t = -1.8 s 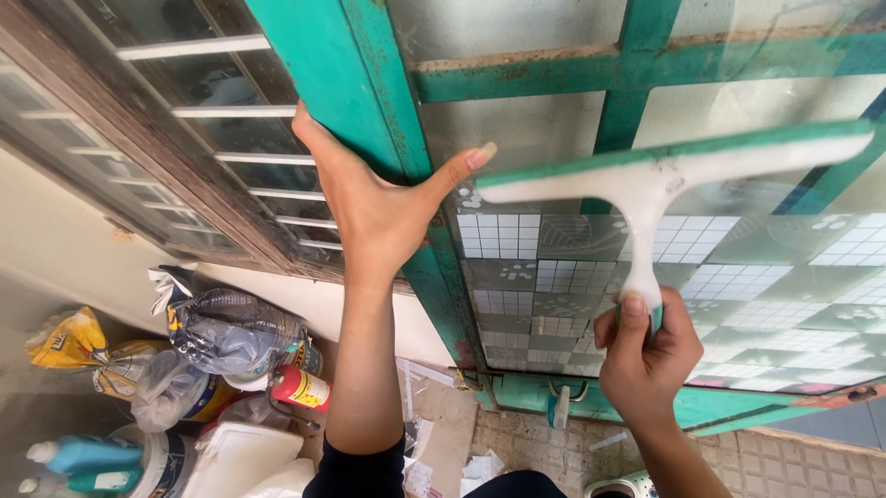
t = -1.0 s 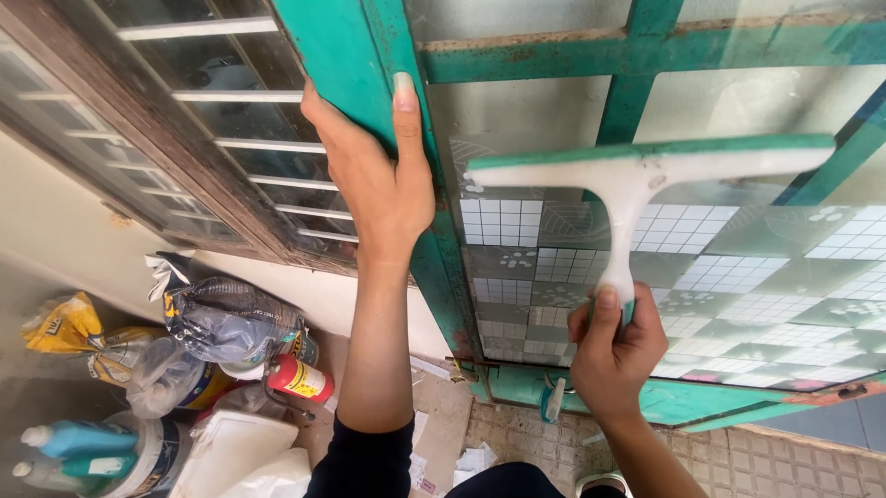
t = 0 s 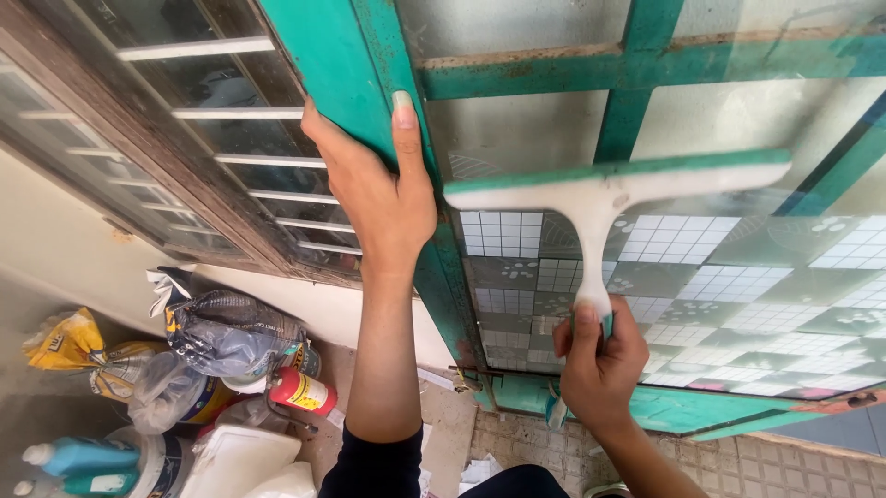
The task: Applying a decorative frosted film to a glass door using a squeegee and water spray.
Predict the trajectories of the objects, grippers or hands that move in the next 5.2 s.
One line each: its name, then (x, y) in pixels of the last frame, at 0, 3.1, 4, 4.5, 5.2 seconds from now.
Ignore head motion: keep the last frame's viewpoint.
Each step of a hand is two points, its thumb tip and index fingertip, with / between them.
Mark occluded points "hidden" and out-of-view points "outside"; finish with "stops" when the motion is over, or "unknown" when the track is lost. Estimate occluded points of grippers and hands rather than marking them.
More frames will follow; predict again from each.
white and green squeegee: (594, 214) (574, 474) (553, 479) (551, 497) outside
grid-patterned square of film: hidden (407, 423) (407, 423) outside (472, 495)
left hand: (399, 108)/(324, 83) (348, 328)/(345, 314) (502, 461)/(498, 459) (483, 493)/(477, 492) outside
right hand: (586, 307)/(571, 319) outside outside outside outside

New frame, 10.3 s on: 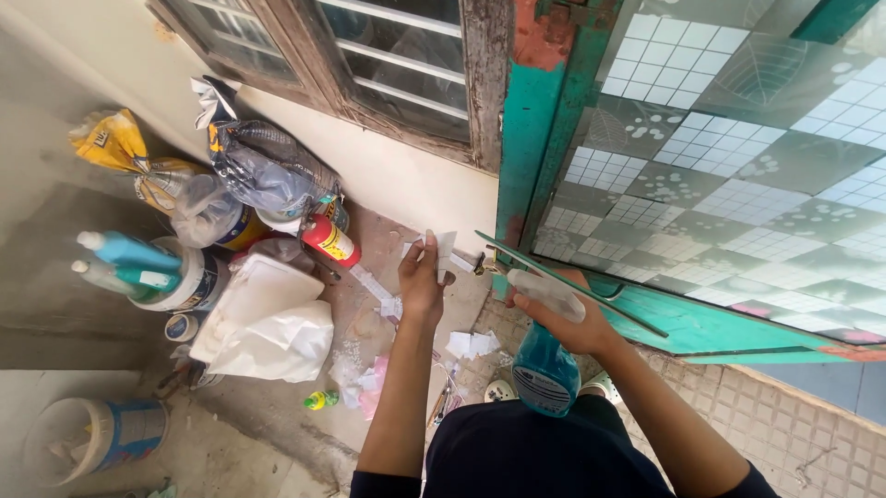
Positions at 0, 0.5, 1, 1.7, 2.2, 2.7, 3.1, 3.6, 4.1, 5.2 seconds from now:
white and green squeegee: (570, 285) (552, 283) (546, 277) (541, 274) (547, 272) (556, 276) (555, 283) (559, 282) (554, 284) (564, 286)
grid-patterned square of film: (442, 253) (447, 249) (447, 248) (447, 246) (449, 248) (452, 257) (454, 253) (469, 261) (466, 261) (471, 250)
blue spray bottle: (545, 354) (534, 359) (530, 347) (524, 333) (532, 327) (541, 341) (548, 348) (558, 356) (551, 361) (581, 353)
left hand: (429, 236)/(438, 241) (437, 231)/(445, 238) (435, 230)/(444, 236) (435, 228)/(444, 235) (436, 232)/(441, 232) (438, 243)/(445, 233) (441, 239)/(450, 226) (458, 248)/(460, 234) (440, 247)/(456, 240) (442, 244)/(457, 229)
right hand: (517, 300)/(507, 275) (516, 297)/(502, 281) (512, 299)/(501, 288) (508, 288)/(500, 277) (505, 290)/(497, 277) (510, 295)/(502, 282) (515, 292)/(510, 295) (514, 295)/(515, 315) (518, 297)/(519, 317) (521, 300)/(522, 311)

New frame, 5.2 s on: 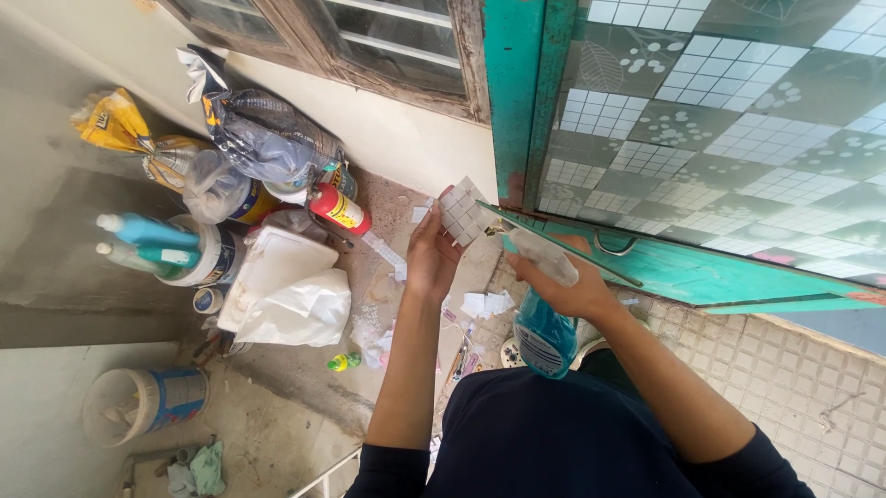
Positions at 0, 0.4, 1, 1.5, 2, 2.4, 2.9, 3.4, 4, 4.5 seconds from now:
grid-patterned square of film: (465, 210) (452, 207) (444, 210) (420, 218) (424, 222) (431, 219) (434, 225) (437, 233) (439, 242) (440, 243)
blue spray bottle: (545, 322) (544, 322) (536, 317) (534, 321) (532, 315) (530, 320) (529, 320) (530, 321) (532, 330) (530, 337)
left hand: (434, 206)/(449, 189) (421, 205)/(435, 186) (415, 206)/(434, 195) (435, 198)/(436, 217) (422, 198)/(443, 217) (408, 196)/(449, 214) (403, 202)/(455, 214) (405, 207)/(471, 203) (409, 215)/(478, 205) (409, 216)/(481, 207)
right hand: (514, 261)/(516, 273) (503, 260)/(511, 281) (506, 260)/(512, 278) (502, 268)/(516, 290) (497, 263)/(510, 283) (499, 272)/(495, 276) (503, 279)/(503, 267) (507, 276)/(512, 256) (495, 273)/(500, 260) (489, 263)/(509, 290)

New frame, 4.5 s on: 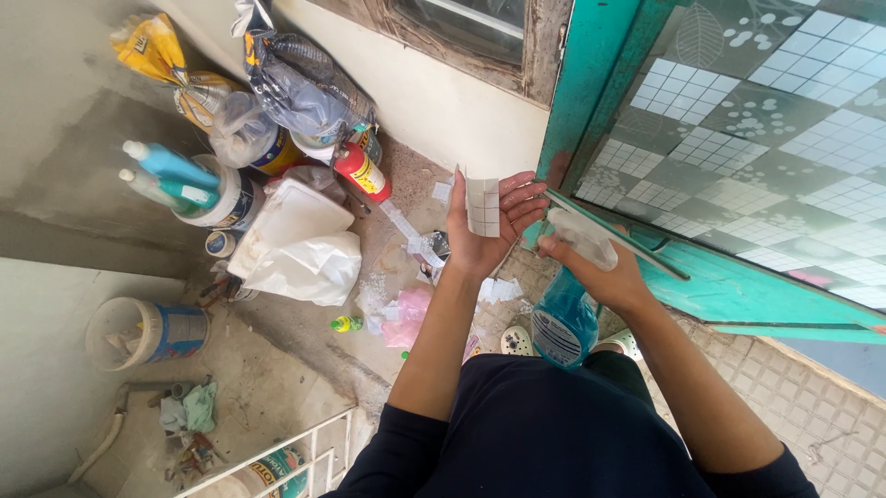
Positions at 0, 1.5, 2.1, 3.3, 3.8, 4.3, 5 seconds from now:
white and green squeegee: (616, 235) (637, 257) (645, 256) (671, 259) (674, 270) (632, 339) (686, 347)
grid-patterned square of film: (482, 206) (430, 239) (424, 230) (447, 231) (486, 223) (518, 171) outside
blue spray bottle: (566, 308) (648, 303) (641, 261) (637, 256) stops
left hand: (454, 174)/(529, 175) (416, 213)/(432, 230) (423, 214)/(427, 218) (445, 205)/(452, 225) (483, 195)/(486, 214) (534, 182)/(533, 169) outside
right hand: (537, 228)/(550, 260) (615, 268)/(638, 266) (628, 260)/(653, 258) (630, 262)/(652, 263) (664, 259)/(670, 269) (631, 341)/(633, 335) (681, 339)/(676, 349)

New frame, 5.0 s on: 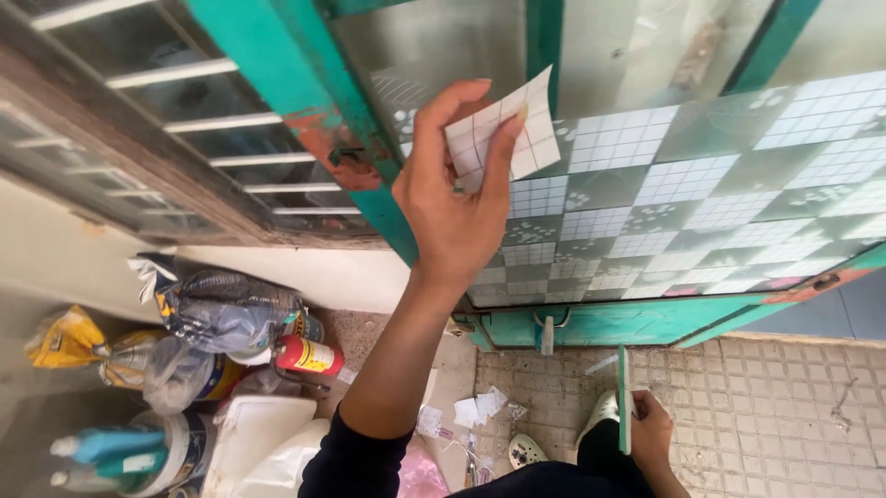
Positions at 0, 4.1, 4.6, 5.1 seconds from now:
white and green squeegee: (626, 401) hidden hidden (661, 391)
grid-patterned square of film: (504, 134) (537, 84) stops
left hand: (510, 122)/(483, 95) (627, 158)/(553, 119) (451, 149)/(310, 154) (489, 148)/(298, 140)

